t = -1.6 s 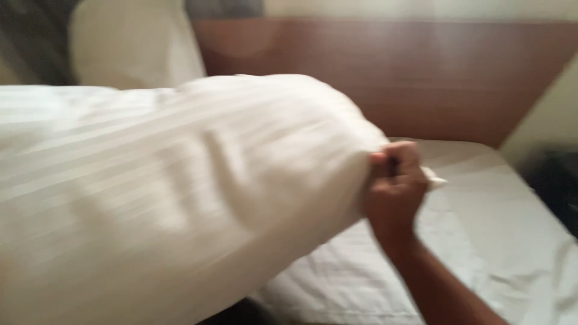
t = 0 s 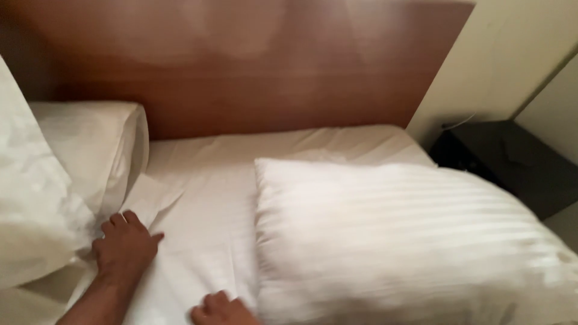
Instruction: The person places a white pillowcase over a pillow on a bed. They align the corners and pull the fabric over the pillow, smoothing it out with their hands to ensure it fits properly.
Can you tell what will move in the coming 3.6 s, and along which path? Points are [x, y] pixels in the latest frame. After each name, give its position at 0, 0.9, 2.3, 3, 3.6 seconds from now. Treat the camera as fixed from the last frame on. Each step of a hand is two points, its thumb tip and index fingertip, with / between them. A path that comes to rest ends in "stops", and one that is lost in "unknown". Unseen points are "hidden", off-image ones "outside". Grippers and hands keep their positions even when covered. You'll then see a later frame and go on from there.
white striped pillow: [402, 248] [402, 248] [402, 248] [381, 225] [370, 203]
white pillowcase: [199, 248] [178, 234] [85, 247] [131, 216] [131, 216]
left hand: [163, 237]/[131, 221] [68, 159]/[62, 163] unknown
right hand: outside/[202, 319] [133, 323]/[145, 318] [187, 221]/[191, 206] [359, 166]/[364, 160] [328, 142]/[334, 132]

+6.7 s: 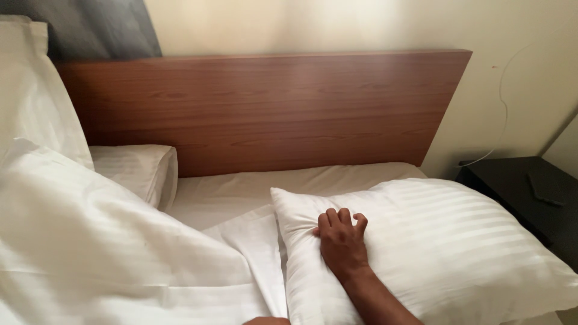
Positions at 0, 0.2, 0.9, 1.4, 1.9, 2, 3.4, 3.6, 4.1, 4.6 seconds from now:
white striped pillow: [415, 253] [416, 257] [408, 257] [403, 254] [406, 251] [405, 249] [415, 256] [409, 256] [419, 257] [417, 254]
white pillowcase: hidden [126, 259] [115, 258] [122, 255] [132, 249] [132, 249] [166, 241] [155, 243] [169, 245] [164, 248]
right hand: [317, 227]/[323, 228] [314, 231]/[318, 231] [285, 268]/[288, 238] [280, 271]/[288, 235] [283, 270]/[291, 236] [284, 269]/[292, 235] [297, 240]/[297, 226] [303, 256]/[304, 232] [318, 229]/[315, 227] [310, 278]/[306, 249]

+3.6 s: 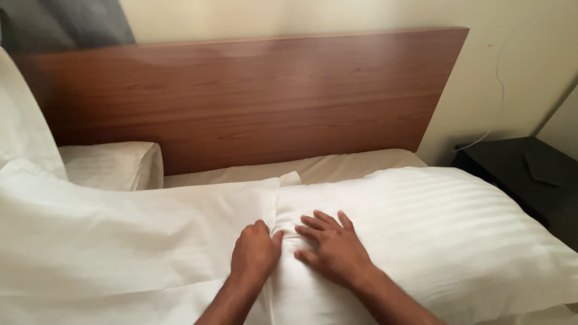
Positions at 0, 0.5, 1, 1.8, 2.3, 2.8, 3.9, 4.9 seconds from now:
white striped pillow: [411, 248] [423, 251] [420, 246] [416, 250] [412, 250] [413, 252] [415, 251] [404, 231]
white pillowcase: [131, 253] [141, 257] [141, 257] [147, 257] [146, 264] [155, 255] [156, 256] [175, 231]
left hand: [280, 234]/[266, 238] [300, 208]/[296, 212] [290, 272]/[278, 273] [325, 311]/[306, 280] [298, 249]/[277, 247] [307, 226]/[304, 230] [302, 215]/[286, 218] [314, 166]/[309, 165]
right hand: [297, 254]/[297, 229] [311, 226]/[307, 223] [305, 278]/[299, 247] [316, 253]/[322, 249] [312, 296]/[314, 288] [311, 271]/[312, 270] [321, 217]/[319, 213] [305, 198]/[303, 201]

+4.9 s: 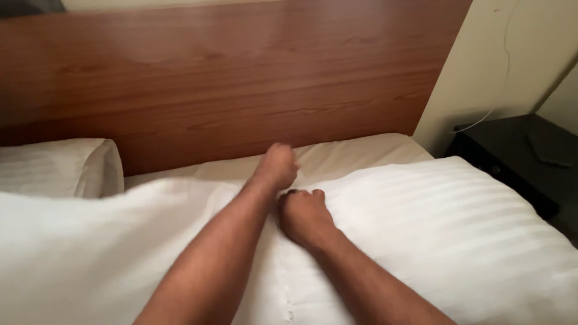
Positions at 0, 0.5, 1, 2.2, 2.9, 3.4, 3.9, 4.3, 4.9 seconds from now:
white striped pillow: [411, 248] [411, 253] [417, 268] [426, 281] [424, 278] [429, 286] [425, 278] [425, 285] [419, 283]
white pillowcase: [122, 257] [129, 264] [113, 294] outside [127, 313] [137, 302] [141, 304] outside [133, 319]
left hand: [298, 165]/[293, 163] [283, 194]/[283, 194] [294, 250]/[269, 246] [305, 316]/[305, 309] outside outside outside [351, 309]/[327, 310] [314, 274]/[299, 266]
right hand: [286, 208]/[284, 211] [286, 233]/[284, 216] [297, 246]/[290, 226] [322, 270]/[322, 271] outside/[327, 303] outside/[318, 311] [346, 323]/outside [354, 281]/[336, 259] [340, 274]/[338, 257]

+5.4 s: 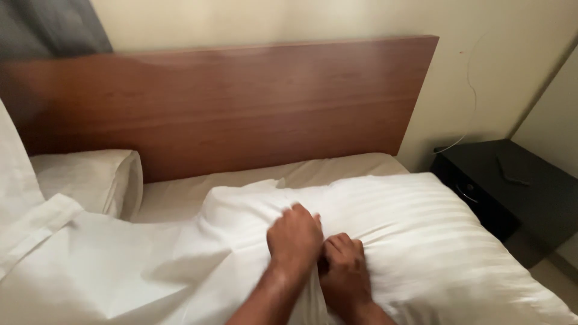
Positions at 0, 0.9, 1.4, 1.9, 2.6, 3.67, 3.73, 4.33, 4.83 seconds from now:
white striped pillow: [375, 253] [370, 239] [356, 239] [351, 217] [352, 231] [356, 243] [359, 243] [355, 239] [350, 245]
white pillowcase: [163, 275] [174, 252] [175, 247] [172, 230] [170, 243] [164, 265] [163, 265] [157, 264] [151, 262]
left hand: [317, 216]/[299, 218] [287, 185]/[278, 187] [274, 194]/[273, 195] [295, 150]/[292, 152] [295, 181]/[293, 179] [329, 294]/[320, 291] unknown
right hand: [322, 258]/[320, 252] [324, 272]/[330, 272] [305, 198]/[311, 191] [298, 167]/[298, 168] [291, 208]/[295, 196] [315, 245]/[307, 214] [314, 244]/[307, 213] [318, 256]/[297, 228] [322, 233]/[325, 207]

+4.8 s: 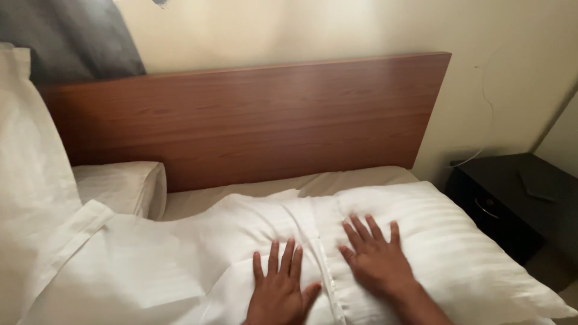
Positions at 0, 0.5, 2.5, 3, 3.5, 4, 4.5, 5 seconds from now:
white striped pillow: [372, 262] [369, 253] [375, 253] [372, 257] [362, 256] [365, 260] [373, 258] [364, 265]
white pillowcase: [176, 271] [186, 252] hidden [184, 271] [183, 281] [184, 292] [180, 299] [176, 297]
left hand: [319, 284]/[296, 246] [293, 217]/[279, 204] unknown
right hand: [343, 248]/[346, 221] [319, 215]/[325, 206] [340, 284]/[340, 284] [337, 278]/[336, 273] [332, 281]/[328, 281] [339, 278]/[337, 262] [345, 286]/[345, 283] [335, 258]/[338, 243]

